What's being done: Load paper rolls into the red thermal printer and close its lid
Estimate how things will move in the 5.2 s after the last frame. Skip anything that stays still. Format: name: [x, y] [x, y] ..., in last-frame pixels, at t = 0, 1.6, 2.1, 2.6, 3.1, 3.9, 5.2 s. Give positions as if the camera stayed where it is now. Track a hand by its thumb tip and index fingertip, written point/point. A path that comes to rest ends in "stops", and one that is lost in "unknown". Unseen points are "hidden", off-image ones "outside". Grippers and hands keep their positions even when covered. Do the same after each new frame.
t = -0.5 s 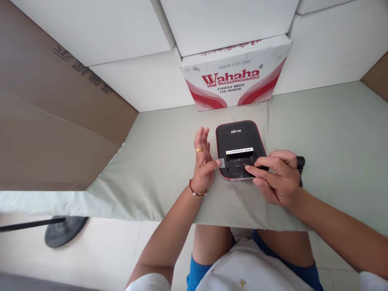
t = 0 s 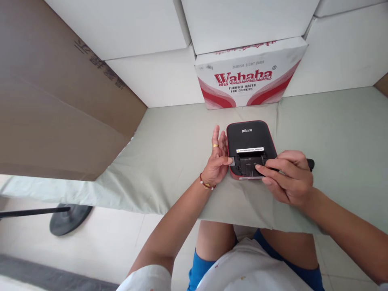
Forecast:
black paper roll: [250, 165] hidden [279, 191] stops
black paper roll: [310, 165] [310, 165] [301, 163] [273, 152] [246, 142] [251, 163] [250, 148]
left hand: [234, 159]/[218, 125] [210, 133]/[204, 150] [217, 145]/[203, 151] [217, 140]/[210, 152] [245, 176]/[252, 161] [247, 180]/[260, 174] unknown

